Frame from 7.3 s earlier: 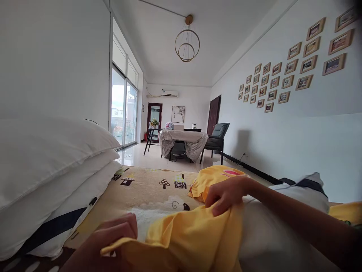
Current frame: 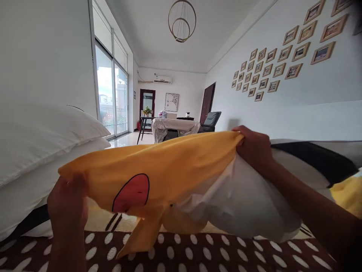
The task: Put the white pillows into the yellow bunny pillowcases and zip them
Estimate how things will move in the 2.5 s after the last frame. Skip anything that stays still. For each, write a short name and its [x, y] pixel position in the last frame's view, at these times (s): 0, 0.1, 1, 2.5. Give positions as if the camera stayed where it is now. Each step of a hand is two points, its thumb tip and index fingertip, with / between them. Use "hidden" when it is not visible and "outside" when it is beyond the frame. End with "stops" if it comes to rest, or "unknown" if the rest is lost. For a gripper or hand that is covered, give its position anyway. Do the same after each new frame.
yellow bunny pillowcase: [156, 174] [168, 158] [169, 182] [190, 179]
white pillow with navy stripe: [255, 193] [268, 185] [215, 227] [191, 221]
right hand: [237, 140]/[231, 135] [251, 118]/[246, 114] [201, 178]/[195, 163] [197, 202]/[190, 194]

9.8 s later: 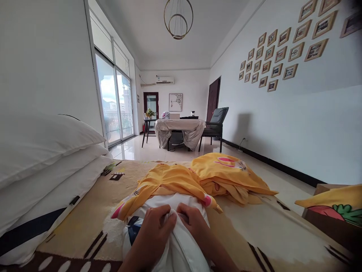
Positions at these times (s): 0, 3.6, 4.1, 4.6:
yellow bunny pillowcase: [168, 184] [168, 184] [168, 184] [169, 198]
white pillow with navy stripe: [170, 238] [193, 243] [182, 252] [184, 261]
left hand: [173, 212]/[171, 223] [171, 237]/[171, 235] [163, 217]/[172, 215] [153, 211]/[155, 213]

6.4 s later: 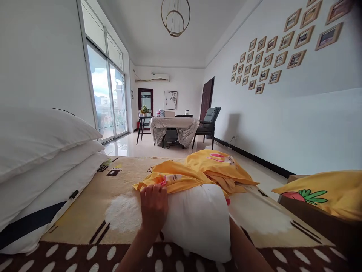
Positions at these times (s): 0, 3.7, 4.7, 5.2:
yellow bunny pillowcase: [173, 178] [99, 185] [70, 195] [188, 180]
white pillow with navy stripe: hidden [136, 209] [141, 206] [177, 233]
left hand: [164, 190]/[168, 190] [102, 181]/[102, 179] [135, 201]/[140, 209] [147, 217]/[149, 229]

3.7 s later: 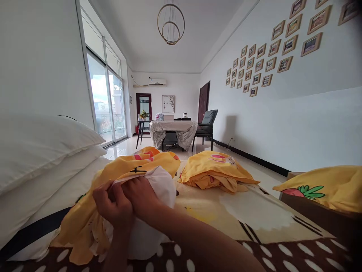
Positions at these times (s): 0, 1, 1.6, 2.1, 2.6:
yellow bunny pillowcase: [116, 185] [99, 193] [204, 174] [197, 189] [207, 205]
white pillow with navy stripe: [150, 208] [157, 203] [195, 225] [210, 229] [201, 180]
left hand: [116, 182]/[116, 181] [151, 198]/[156, 206] [165, 212]/[168, 223] [184, 205]/[186, 211] [147, 166]/[148, 168]

